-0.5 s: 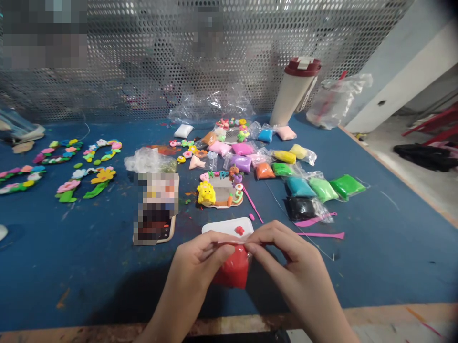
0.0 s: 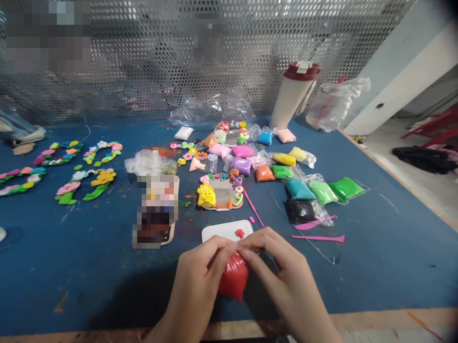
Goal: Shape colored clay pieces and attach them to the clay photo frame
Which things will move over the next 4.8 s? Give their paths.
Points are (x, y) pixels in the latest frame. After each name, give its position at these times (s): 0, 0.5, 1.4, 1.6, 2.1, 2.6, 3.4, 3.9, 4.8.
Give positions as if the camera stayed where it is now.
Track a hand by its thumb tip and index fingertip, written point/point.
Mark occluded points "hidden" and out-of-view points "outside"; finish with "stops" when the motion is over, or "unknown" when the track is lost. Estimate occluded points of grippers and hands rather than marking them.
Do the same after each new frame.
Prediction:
bag of red clay: (233, 274) (235, 265) (240, 274) (236, 284) (250, 284) (248, 289) (278, 197) stops
small red clay piece: (240, 232) (240, 232) (240, 232) (240, 232) (240, 232) (240, 232) hidden hidden (244, 243)
left hand: (232, 245)/(241, 257) (232, 250)/(239, 262) (234, 245)/(239, 260) (234, 252)/(236, 271) (236, 261)/(244, 272) (237, 266)/(240, 281) (214, 248)/(216, 266) (212, 253)/(217, 267) (214, 251)/(220, 264)
right hand: (246, 248)/(241, 256) (254, 255)/(245, 266) (250, 250)/(247, 264) (245, 262)/(240, 275) (259, 266)/(249, 278) (256, 272)/(249, 287) (243, 240)/(236, 244) (245, 239)/(238, 240) (246, 239)/(243, 241)

